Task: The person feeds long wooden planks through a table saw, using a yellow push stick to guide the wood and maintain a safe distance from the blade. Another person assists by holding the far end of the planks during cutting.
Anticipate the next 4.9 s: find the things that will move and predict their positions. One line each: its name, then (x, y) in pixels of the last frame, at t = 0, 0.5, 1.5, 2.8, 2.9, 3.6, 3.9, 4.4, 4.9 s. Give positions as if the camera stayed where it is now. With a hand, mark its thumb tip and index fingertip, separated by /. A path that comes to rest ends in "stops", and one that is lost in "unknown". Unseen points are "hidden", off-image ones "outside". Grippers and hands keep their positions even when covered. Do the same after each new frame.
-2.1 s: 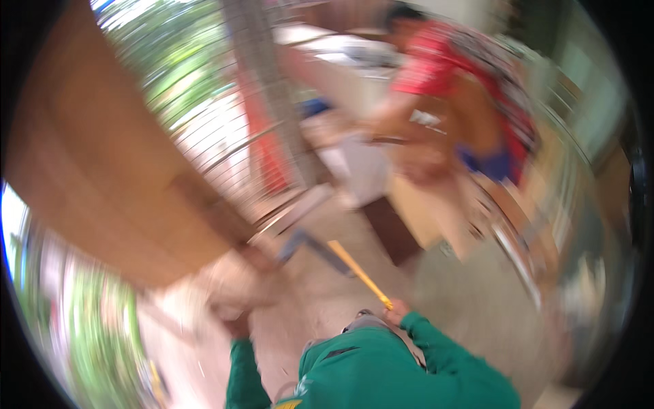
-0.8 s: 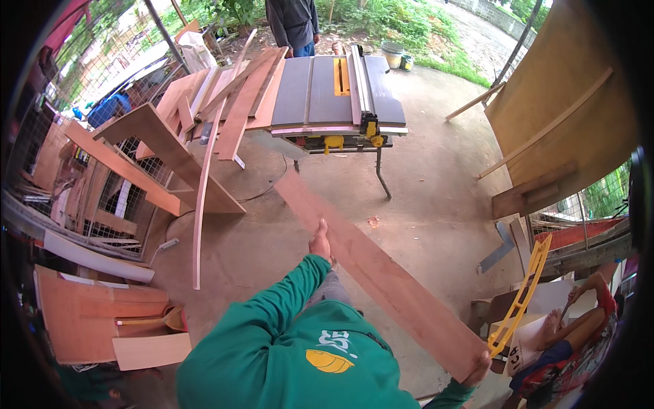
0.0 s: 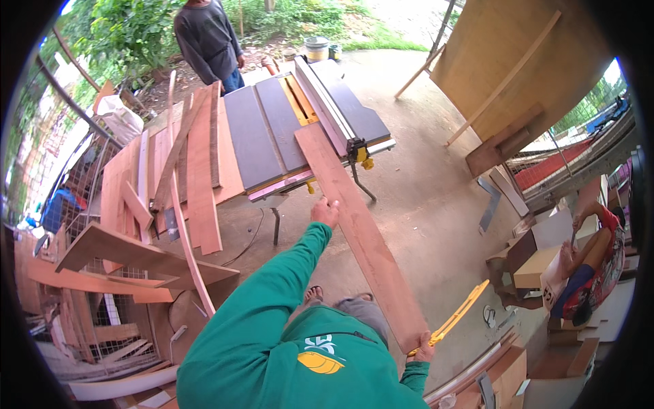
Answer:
yellow push stick: (456, 317) (436, 307) (427, 299) (424, 293) (424, 290) (420, 284) (420, 280) (418, 273) (417, 269)
long reddish wooden plank: (363, 233) (353, 219) (340, 201) (334, 195) (334, 193) (331, 182) (330, 180) (327, 171) (325, 166)
left hand: (337, 204)/(328, 200) (317, 164)/(306, 154) (309, 154)/(299, 145) (308, 149)/(298, 140) (307, 147)/(297, 139) (303, 138)/(294, 131) (302, 134)/(293, 128) (298, 127)/(289, 121) (296, 124)/(289, 118)
right hand: (429, 333)/(425, 334) (416, 319)/(412, 318) (408, 307)/(404, 308) (404, 301)/(401, 308) (404, 297)/(401, 304) (397, 285)/(396, 294) (395, 282)/(394, 290) (387, 274)/(389, 282) (384, 267)/(386, 275)

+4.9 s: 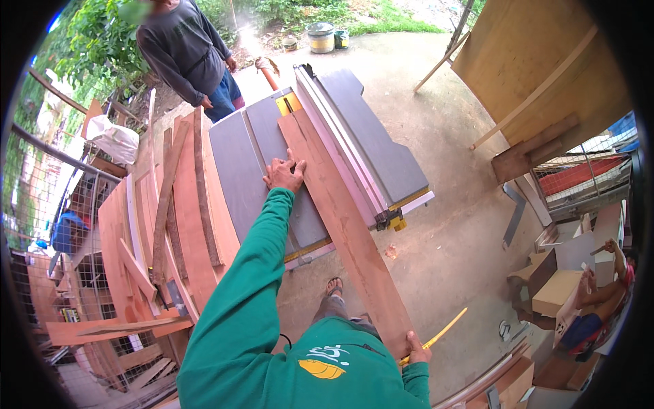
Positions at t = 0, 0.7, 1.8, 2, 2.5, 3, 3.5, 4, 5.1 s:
yellow push stick: (442, 333) (444, 329) (441, 319) (440, 317) (438, 307) (435, 303) (432, 297) (426, 288) (421, 258)
long reddish wooden plank: (344, 225) (345, 227) (338, 213) (334, 212) (333, 204) (330, 199) (326, 192) (322, 186) (323, 181)
left hand: (303, 166)/(292, 156) (331, 230)/(307, 195) unknown
right hand: (409, 334)/(411, 335) (408, 329)/(411, 334) (402, 318)/(411, 323) (400, 315)/(408, 319) (397, 303)/(409, 313) (394, 298)/(405, 307) (391, 292)/(400, 302) (386, 282)/(397, 295) (393, 272)/(394, 273)

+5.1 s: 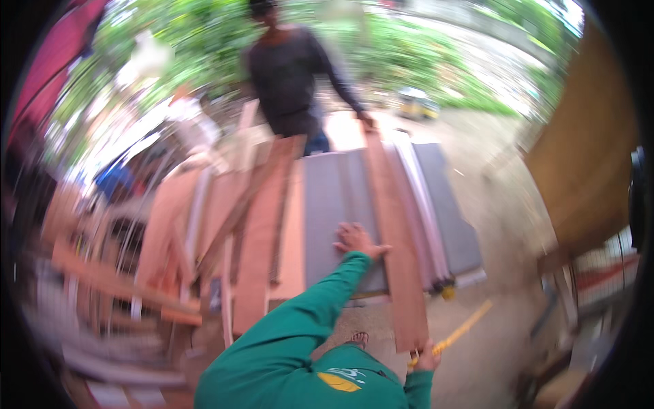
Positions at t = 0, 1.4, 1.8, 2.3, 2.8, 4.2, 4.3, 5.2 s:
yellow push stick: (458, 331) (453, 328) (448, 322) (433, 283) (418, 267) (429, 238) (435, 236) (428, 328)
long reddish wooden plank: (399, 240) (402, 219) (400, 224) (396, 226) (396, 222) (398, 208) (399, 207) (399, 216)
left hand: (385, 249)/(351, 224) (390, 221)/(354, 195) (385, 219)/(351, 196) (383, 218)/(350, 195) (384, 218)/(349, 195) (392, 236)/(359, 210) stops
right hand: (430, 338)/(429, 340) (441, 325)/(432, 324) (429, 325)/(427, 323) (411, 327)/(419, 330) (417, 320)/(421, 318) (413, 288)/(428, 289) (417, 291)/(432, 289) (428, 380)/(438, 370)

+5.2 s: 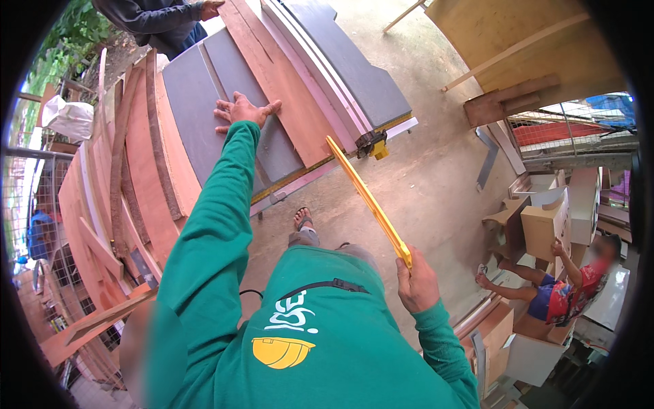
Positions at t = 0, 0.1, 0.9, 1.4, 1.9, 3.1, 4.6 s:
yellow push stick: (369, 199) (368, 199) (360, 177) (347, 150) (332, 125) (311, 86) (427, 217)
long reddish wooden plank: (278, 78) (278, 77) (269, 60) (259, 47) (249, 37) (235, 19) (232, 71)
right hand: (400, 263)/(405, 246) (400, 262)/(406, 246) (392, 243)/(400, 230) (382, 212)/(393, 205) (365, 181)/(379, 179) (341, 127)/(357, 126) (401, 238)/(398, 240)

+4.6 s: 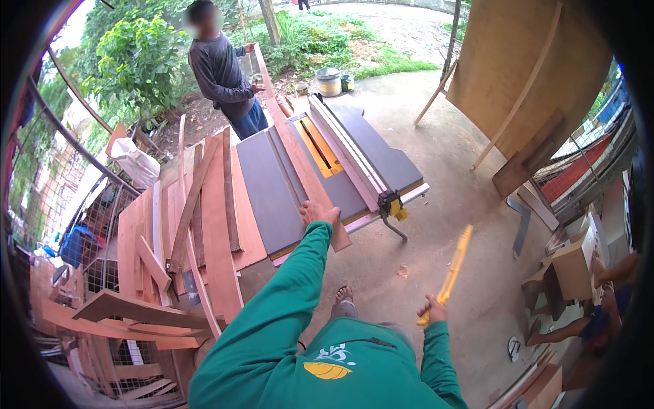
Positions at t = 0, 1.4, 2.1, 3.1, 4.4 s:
yellow push stick: (452, 274) (478, 355) (476, 345) (475, 343) (476, 325)
long reddish wooden plank: (293, 151) (384, 262) (380, 250) (374, 242) (370, 227)
left hand: (337, 210)/(307, 207) (360, 224)/(350, 216) (353, 211)/(335, 205) (349, 204)/(328, 200) (358, 211)/(324, 200)
right hand: (429, 296)/(426, 299) (454, 373)/(453, 372) (451, 359)/(451, 361) (445, 351)/(447, 357) (430, 324)/(440, 333)

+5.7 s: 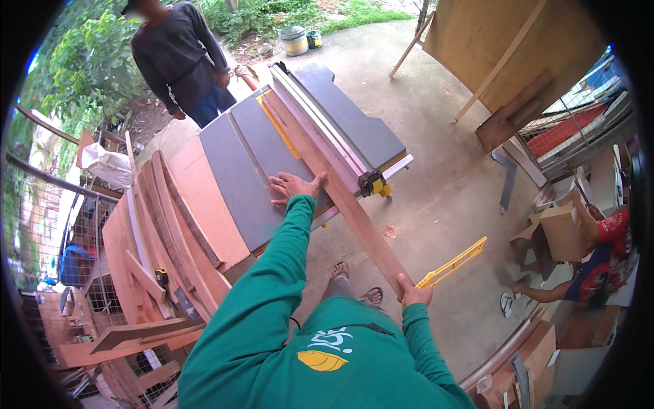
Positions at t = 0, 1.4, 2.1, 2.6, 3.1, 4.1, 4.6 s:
yellow push stick: (451, 265) (434, 242) (424, 228) (413, 216) (409, 210) (469, 202) (352, 188)
long reddish wooden plank: (336, 189) (320, 169) (319, 166) (313, 161) (310, 157) (315, 162) (311, 152)
left hand: (324, 177)/(277, 176) (311, 160)/(270, 163) (320, 170)/(273, 166) (311, 159)/(267, 159) (314, 163)/(269, 161) (316, 170)/(273, 168) (318, 168)/(274, 164)
right hand: (400, 276)/(418, 283) (386, 257)/(402, 263) (380, 248)/(396, 255) (372, 235)/(388, 243) (366, 229)/(383, 237) (400, 241)/(414, 242) (378, 238)/(383, 231)

